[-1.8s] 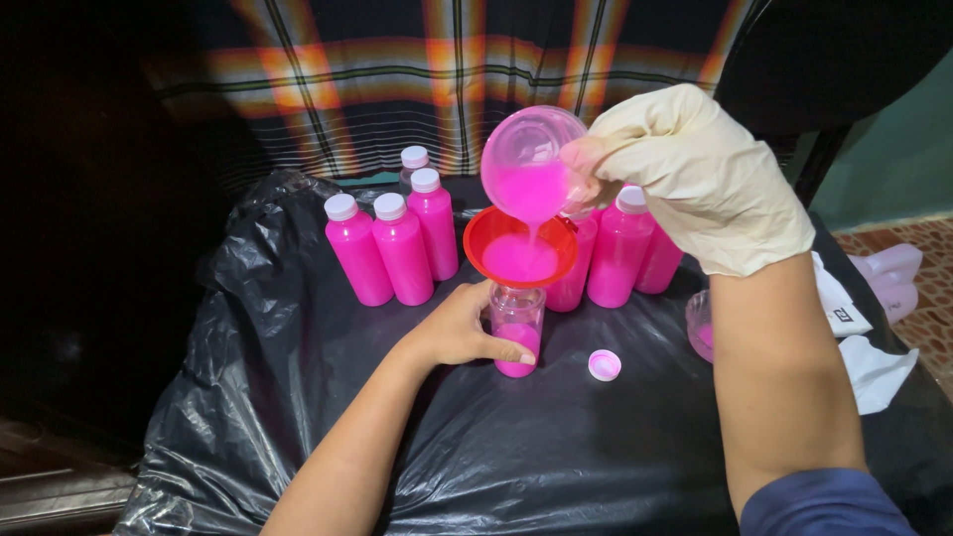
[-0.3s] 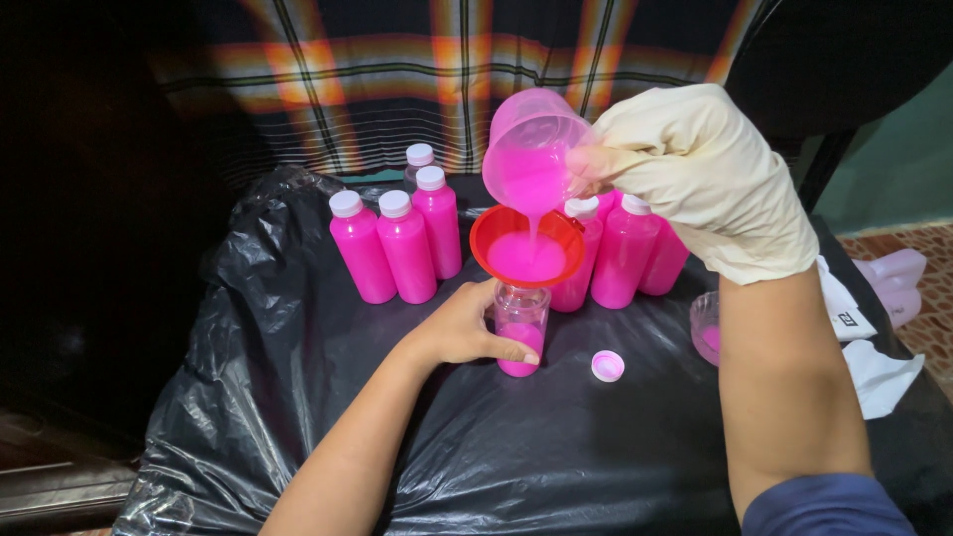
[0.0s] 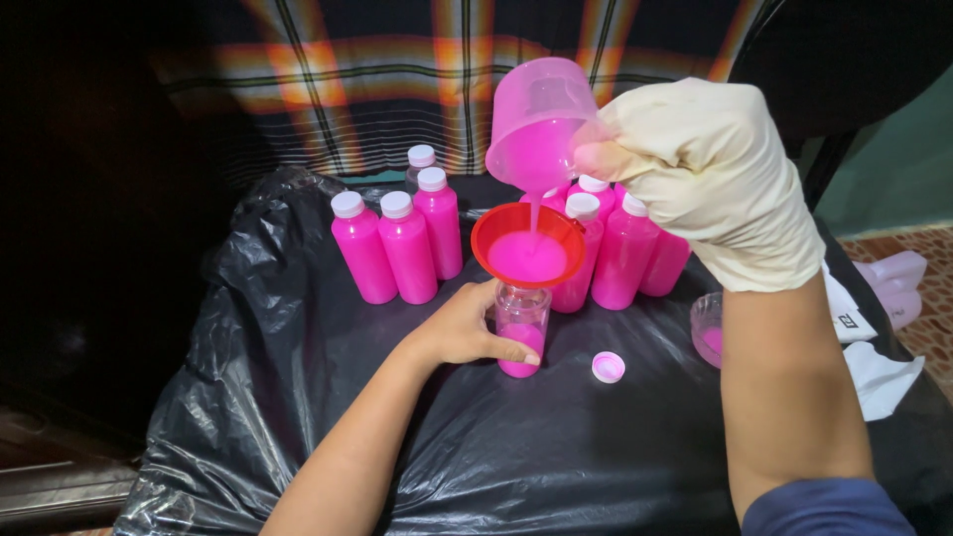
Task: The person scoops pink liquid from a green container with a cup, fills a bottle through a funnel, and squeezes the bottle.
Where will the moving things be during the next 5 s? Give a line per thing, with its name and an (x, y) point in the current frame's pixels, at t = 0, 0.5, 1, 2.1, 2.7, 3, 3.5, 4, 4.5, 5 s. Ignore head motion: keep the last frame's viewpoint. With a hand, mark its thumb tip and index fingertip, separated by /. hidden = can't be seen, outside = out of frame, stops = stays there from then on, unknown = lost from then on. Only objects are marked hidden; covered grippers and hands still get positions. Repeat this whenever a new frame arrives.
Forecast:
clear plastic measuring cup: (542, 125) (554, 96) (559, 105) (565, 114) (571, 118) (578, 113) (575, 112) (568, 114) (557, 119) (550, 125)
right hand: (578, 153)/(581, 142) (589, 123)/(603, 141) (598, 147)/(605, 136) (593, 134)/(612, 132) (597, 127)/(618, 128) (597, 125)/(617, 130) (608, 126)/(627, 134) (614, 125)/(630, 135) (634, 127)/(635, 141) (593, 139)/(623, 142)

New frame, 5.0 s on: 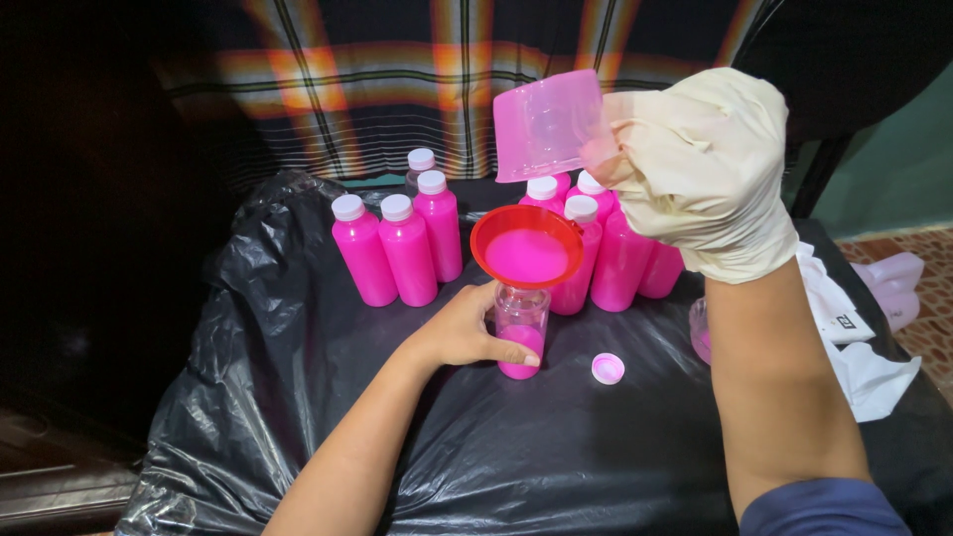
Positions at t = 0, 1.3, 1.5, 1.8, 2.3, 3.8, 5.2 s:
clear plastic measuring cup: (548, 127) (550, 126) (551, 122) (546, 130) (548, 126) (537, 194) (551, 168)
left hand: (534, 362)/(537, 304) (515, 341)/(526, 245) (509, 328)/(522, 241) (497, 307)/(516, 231) (497, 308)/(516, 234) (469, 276)/(471, 211) (465, 277)/(473, 217)
right hand: (590, 141)/(620, 143) (590, 137)/(628, 144) (593, 129)/(642, 156) (602, 132)/(636, 156) (589, 135)/(609, 153) (582, 235)/(586, 218) (576, 166)/(582, 211)

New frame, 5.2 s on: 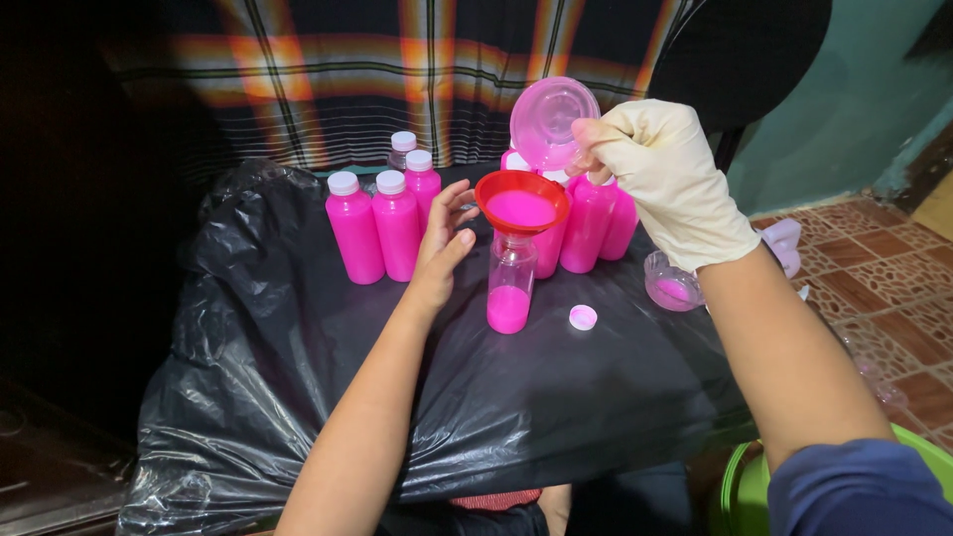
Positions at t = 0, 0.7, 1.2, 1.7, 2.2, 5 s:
clear plastic measuring cup: (554, 124) (553, 127) (551, 128) (549, 127) (548, 131) (778, 513)
right hand: (575, 121)/(580, 158) (569, 129)/(592, 173) (569, 146)/(592, 175) (562, 148)/(582, 167) (568, 140)/(581, 163) (788, 522)/(783, 522)

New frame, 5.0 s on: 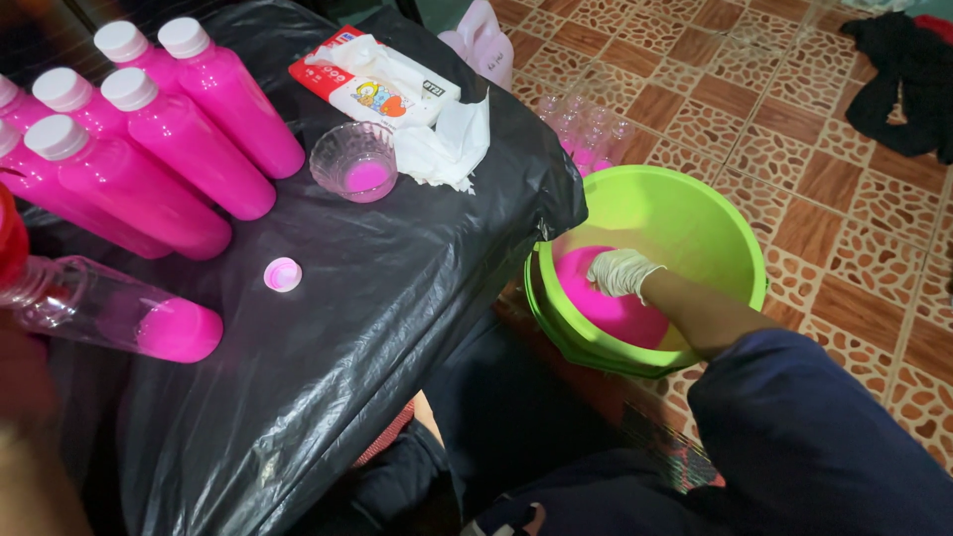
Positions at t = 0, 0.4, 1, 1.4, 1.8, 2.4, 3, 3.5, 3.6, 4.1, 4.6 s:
clear plastic measuring cup: (587, 274) (582, 268) (575, 265) (578, 269) (580, 270) (572, 268) (568, 262) (580, 263) stops
right hand: (594, 276)/(593, 277) (588, 272)/(594, 271) (588, 267)/(586, 262) (578, 267)/(578, 262) (580, 266)/(582, 264) (575, 258)/(574, 257) (578, 256)/(581, 250) (593, 252)/(592, 256) (593, 253)/(593, 257) (591, 260)/(589, 261) (590, 262)/(587, 264)

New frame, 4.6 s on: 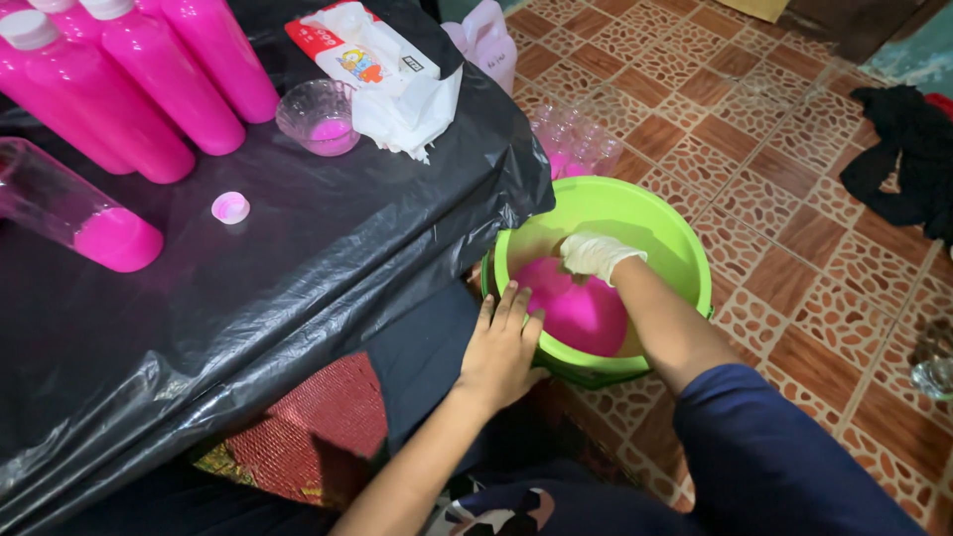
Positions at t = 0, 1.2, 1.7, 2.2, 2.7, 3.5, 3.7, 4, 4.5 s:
left hand: (546, 378)/(539, 312) (531, 379)/(541, 314) (519, 371)/(529, 317) (517, 361)/(527, 316) (518, 358)/(530, 319) (469, 462)/(483, 467) (473, 405)/(482, 399) (528, 372)/(543, 331) (520, 360)/(540, 325)
right hand: (561, 270)/(559, 273) (581, 271)/(577, 268) (580, 263)/(581, 264) (559, 275)/(564, 277) (563, 288)/(560, 280) (558, 274)/(551, 261) (562, 274)/(552, 261) (561, 282)/(560, 270) (568, 280)/(568, 275)

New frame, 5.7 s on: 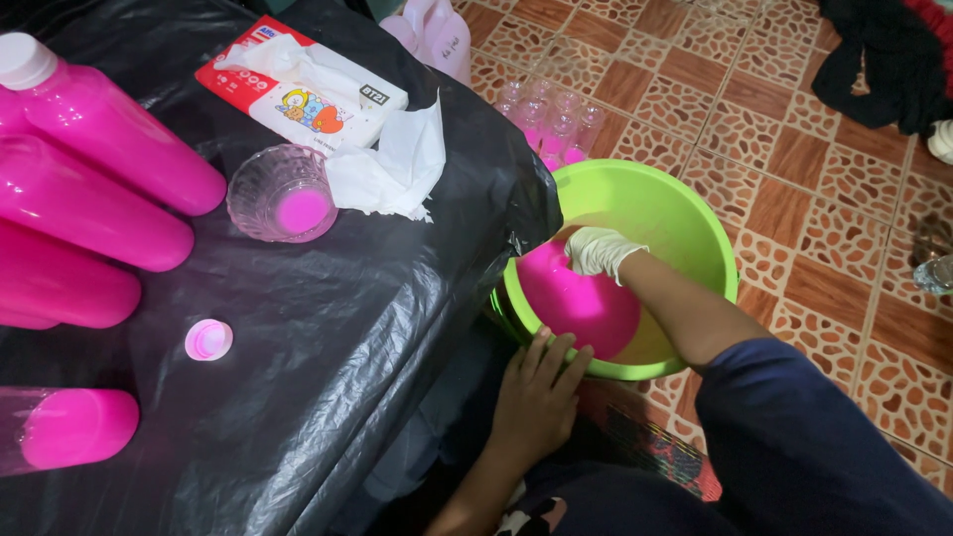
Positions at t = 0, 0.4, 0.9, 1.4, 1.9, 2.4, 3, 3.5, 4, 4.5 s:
clear plastic measuring cup: (555, 261) (553, 271) (554, 270) (556, 262) (561, 256) (555, 275) (602, 238) (615, 232) (624, 226) (623, 229)
left hand: (573, 393)/(588, 349) (572, 392)/(587, 349) (570, 394)/(587, 348) (570, 395)/(586, 349) (570, 393)/(585, 346) (570, 387)/(586, 343) (586, 363)/(604, 347) (574, 371)/(600, 344) stops
right hand: (559, 264)/(573, 256) (574, 267)/(570, 255) (579, 280)/(574, 276) (579, 265)/(578, 259) (569, 270)/(573, 270) (563, 273)/(566, 281) (606, 240)/(608, 261) (631, 234)/(630, 257) (641, 230)/(639, 258) (643, 234)/(641, 260)

